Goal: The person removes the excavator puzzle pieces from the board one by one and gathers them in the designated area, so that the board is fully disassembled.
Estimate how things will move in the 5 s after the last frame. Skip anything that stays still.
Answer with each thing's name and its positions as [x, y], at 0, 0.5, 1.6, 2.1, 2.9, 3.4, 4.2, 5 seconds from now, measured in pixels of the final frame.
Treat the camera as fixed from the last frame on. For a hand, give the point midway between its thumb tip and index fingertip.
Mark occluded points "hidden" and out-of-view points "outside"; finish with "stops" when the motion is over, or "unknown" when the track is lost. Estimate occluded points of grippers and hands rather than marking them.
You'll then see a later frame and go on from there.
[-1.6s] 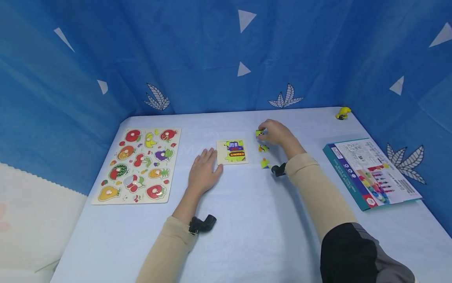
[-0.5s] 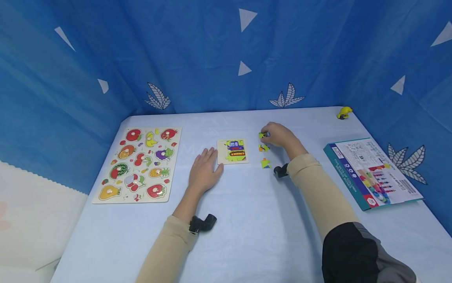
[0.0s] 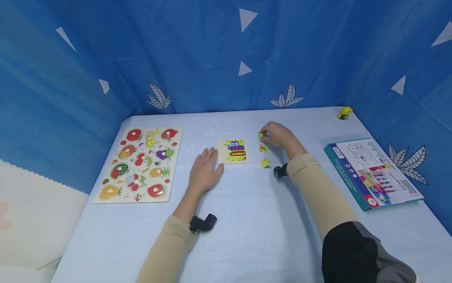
right hand: [260, 136] [234, 138] [225, 145] [226, 143] [226, 144] [226, 145] [226, 145] [228, 156]

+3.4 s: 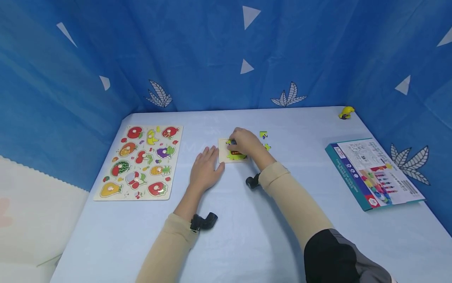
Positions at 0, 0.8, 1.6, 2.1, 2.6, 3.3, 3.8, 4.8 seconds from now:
right hand: [227, 144] [227, 144] [229, 155] [229, 156] stops

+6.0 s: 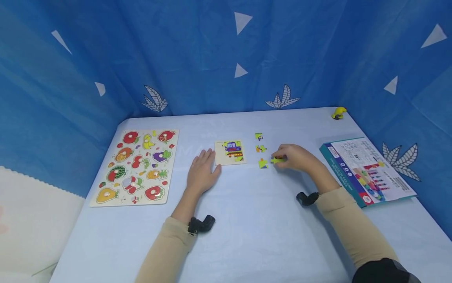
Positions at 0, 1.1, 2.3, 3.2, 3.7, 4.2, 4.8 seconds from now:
right hand: [274, 163] [282, 164] [229, 152] stops

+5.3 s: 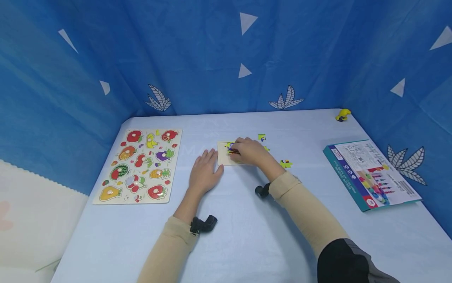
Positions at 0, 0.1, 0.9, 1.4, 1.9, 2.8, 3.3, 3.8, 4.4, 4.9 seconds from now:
purple and red puzzle piece: [233, 150] [234, 150] [233, 149] [231, 149] [231, 149] [233, 147] [250, 144] [278, 146] stops
right hand: [230, 154] [230, 154] [229, 153] [228, 152] [228, 153] [229, 153] [248, 146] [277, 146] [280, 148] [277, 143]

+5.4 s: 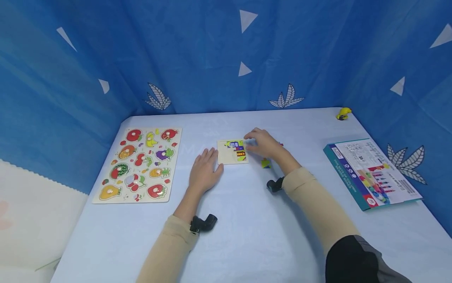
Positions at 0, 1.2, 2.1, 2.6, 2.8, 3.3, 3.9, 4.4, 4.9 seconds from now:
right hand: [244, 143] [226, 144] [226, 145] [227, 145] [226, 145] [226, 146] [225, 145] stops

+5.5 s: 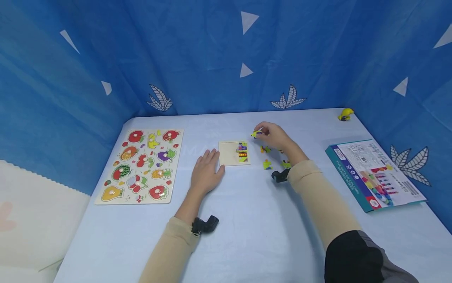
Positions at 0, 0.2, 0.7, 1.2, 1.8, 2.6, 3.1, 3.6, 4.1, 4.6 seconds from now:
yellow-green puzzle piece with cab window: [257, 134] [270, 131] [276, 133] stops
right hand: [255, 133] [268, 131] [276, 134] [277, 136] [276, 137] [267, 134] [244, 150] stops

